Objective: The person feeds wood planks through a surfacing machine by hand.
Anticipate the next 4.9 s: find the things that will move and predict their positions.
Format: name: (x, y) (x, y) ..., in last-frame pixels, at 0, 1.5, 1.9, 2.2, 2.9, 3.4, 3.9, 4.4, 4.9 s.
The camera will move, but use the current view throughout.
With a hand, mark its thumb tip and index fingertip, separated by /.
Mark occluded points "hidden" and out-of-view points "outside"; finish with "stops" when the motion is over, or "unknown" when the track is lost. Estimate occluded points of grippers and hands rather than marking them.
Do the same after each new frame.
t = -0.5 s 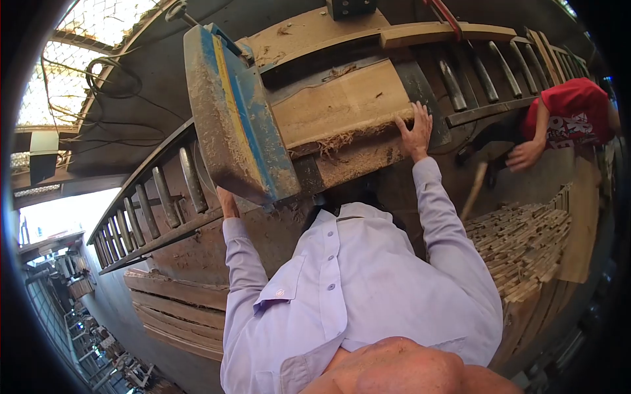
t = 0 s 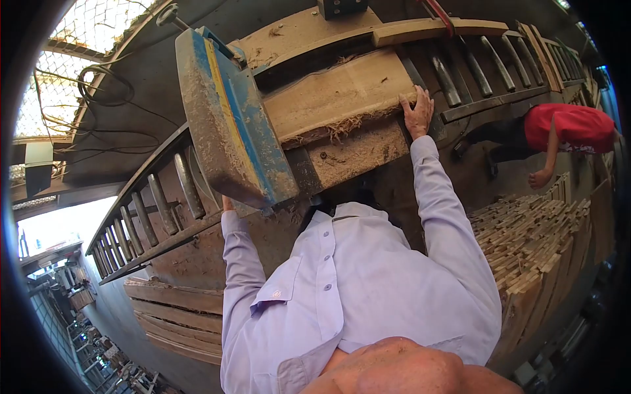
wide wooden plank with bark edge: (323, 102) (325, 104) (334, 102) (336, 98) (338, 97) (328, 100) (361, 110) (423, 98) (421, 79)
left hand: (222, 184)/(223, 178) (277, 242)/(275, 241) (274, 227)/(277, 228) (273, 228)/(277, 230) (283, 228)/(285, 230) (282, 233)/(285, 234) (271, 223)/(275, 223) (295, 235)/(297, 237) (291, 249)/(296, 250)
right hand: (401, 97)/(418, 86) (401, 95)/(419, 85) (397, 96)/(414, 88) (395, 95)/(415, 88) (383, 110)/(384, 111) (355, 110)/(358, 114) (407, 116)/(406, 120) (371, 76)/(375, 66) (337, 68)/(332, 61)

